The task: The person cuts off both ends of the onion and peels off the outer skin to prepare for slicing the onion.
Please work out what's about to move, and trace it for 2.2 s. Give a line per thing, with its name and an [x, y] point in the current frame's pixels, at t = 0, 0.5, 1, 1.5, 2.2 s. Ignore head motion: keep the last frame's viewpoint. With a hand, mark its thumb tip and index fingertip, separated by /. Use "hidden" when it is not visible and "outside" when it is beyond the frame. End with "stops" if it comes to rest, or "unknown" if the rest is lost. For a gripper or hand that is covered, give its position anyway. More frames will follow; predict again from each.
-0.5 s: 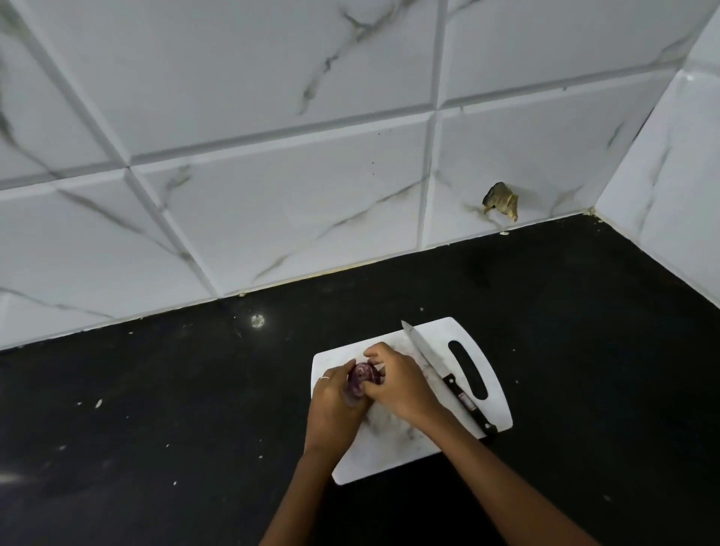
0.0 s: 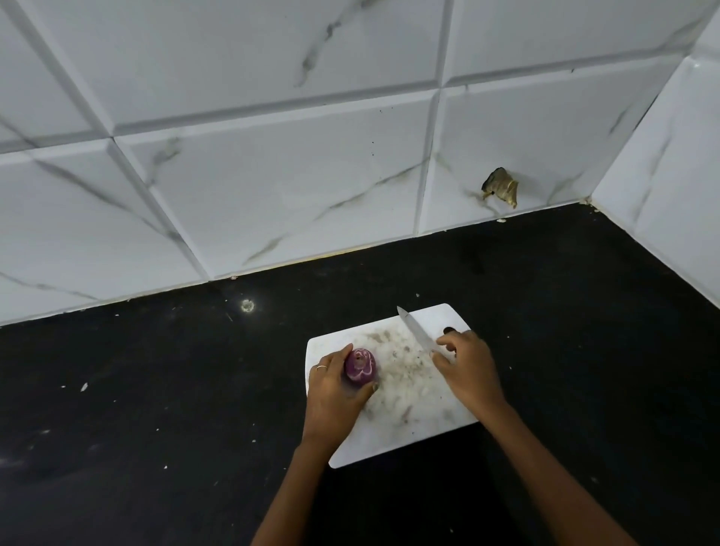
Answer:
peeled red onion: [360, 366] [357, 366] [358, 375] [355, 395] [355, 395]
black-handled kitchen knife: [442, 357] [438, 353] [404, 388] [401, 412] [401, 412]
left hand: [374, 383]/[349, 343] [372, 379]/[350, 343] [375, 381]/[349, 344] [376, 388]/[341, 344] [371, 412]/[337, 368]
right hand: [434, 353]/[437, 343] [437, 351]/[440, 362] [409, 371]/[407, 367] [420, 369]/[425, 340] [420, 400]/[426, 371]

